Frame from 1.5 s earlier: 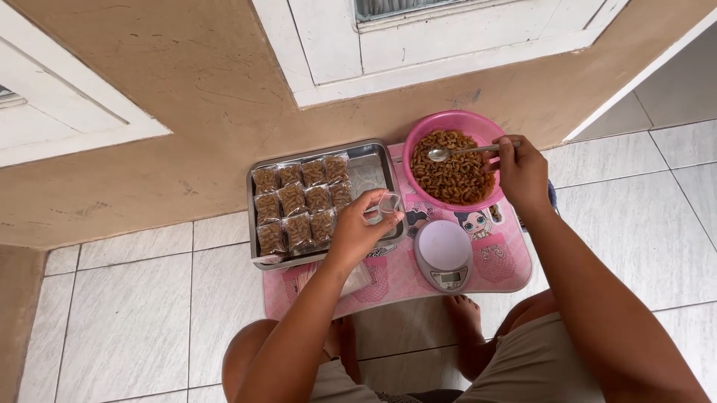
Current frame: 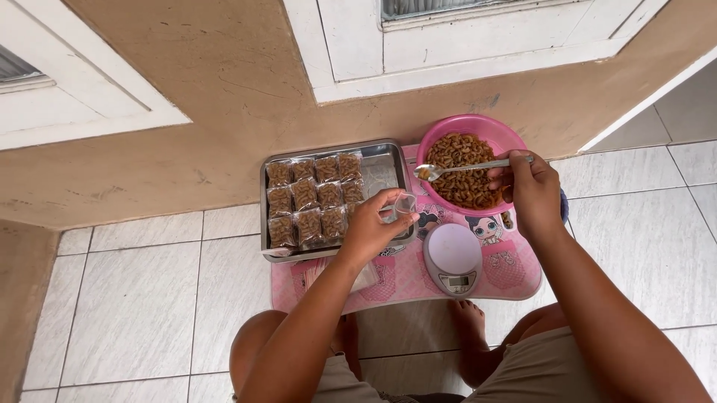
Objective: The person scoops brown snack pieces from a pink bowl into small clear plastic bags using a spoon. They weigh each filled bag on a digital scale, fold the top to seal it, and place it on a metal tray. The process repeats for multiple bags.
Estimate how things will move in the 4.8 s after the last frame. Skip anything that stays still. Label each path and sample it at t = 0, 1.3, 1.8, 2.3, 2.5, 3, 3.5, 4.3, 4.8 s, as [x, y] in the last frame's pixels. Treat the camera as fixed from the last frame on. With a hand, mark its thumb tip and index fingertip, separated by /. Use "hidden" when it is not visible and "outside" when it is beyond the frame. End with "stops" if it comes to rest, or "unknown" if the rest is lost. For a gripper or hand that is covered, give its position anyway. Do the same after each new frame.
right hand: [516, 156]/[497, 159] [500, 161]/[490, 163] [499, 165]/[491, 166] [505, 161]/[496, 164] [506, 162]/[496, 165] [497, 163]/[489, 168] [517, 153]/[502, 158] [506, 165]/[488, 166] [504, 160]/[492, 163]

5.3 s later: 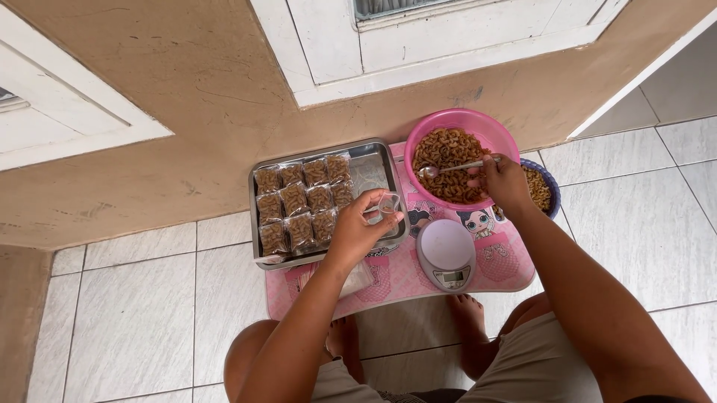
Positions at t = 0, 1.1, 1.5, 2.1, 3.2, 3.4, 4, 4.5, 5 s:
long metal spoon: [455, 168] [455, 166] [462, 158] [437, 179] [454, 170] [456, 167] [439, 177] [491, 149] [486, 178]
right hand: [489, 157]/[479, 162] [490, 156]/[482, 162] [506, 141]/[489, 149] [470, 171]/[458, 173] [490, 158]/[480, 164] [490, 152]/[483, 164] [486, 158]/[467, 165] [538, 133]/[522, 139] [524, 161]/[515, 167]

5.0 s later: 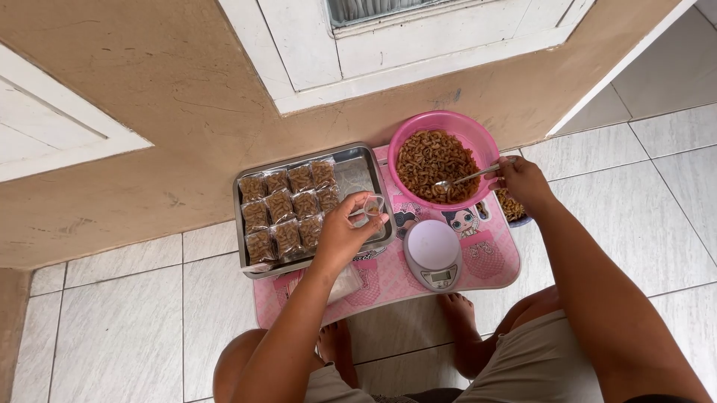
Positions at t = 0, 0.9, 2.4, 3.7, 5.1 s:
long metal spoon: [468, 177] [461, 162] [461, 165] [449, 179] [424, 185]
right hand: [503, 160]/[495, 166] [505, 142]/[492, 151] [491, 149]/[483, 155] [480, 159]/[474, 167] [457, 167]/[444, 172]

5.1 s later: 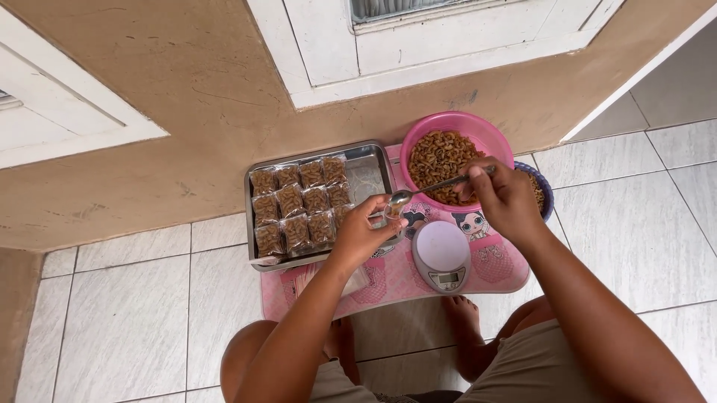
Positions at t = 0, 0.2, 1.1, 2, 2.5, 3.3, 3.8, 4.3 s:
long metal spoon: [439, 186] [454, 164] [474, 178] [452, 175] [436, 187] [463, 175] [465, 173] [451, 170]
right hand: [474, 169]/[460, 173] [496, 150]/[480, 153] [512, 160]/[502, 169] [496, 153]/[480, 161] [470, 179]/[457, 181] [487, 160]/[482, 172] [501, 159]/[496, 165] [494, 151]/[478, 158]

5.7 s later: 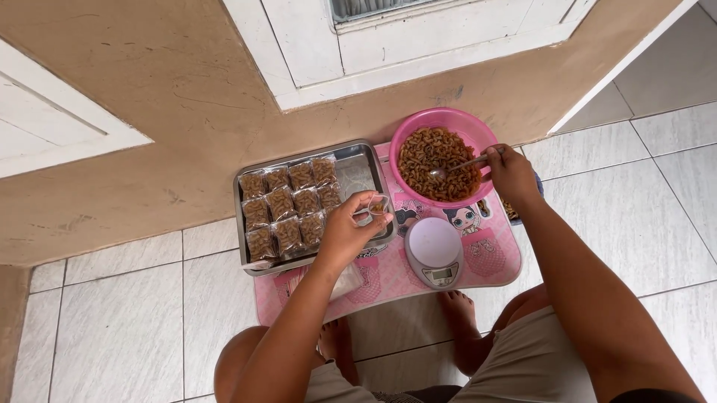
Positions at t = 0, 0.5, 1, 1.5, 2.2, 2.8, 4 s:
long metal spoon: [462, 166] [451, 171] [453, 168] [439, 165] [459, 162] [451, 172] [421, 194]
right hand: [490, 150]/[483, 155] [482, 155]/[474, 164] [489, 152]/[481, 158] [482, 145]/[466, 153] [489, 145]/[480, 150] [484, 155]/[475, 162] [449, 194]/[443, 189]

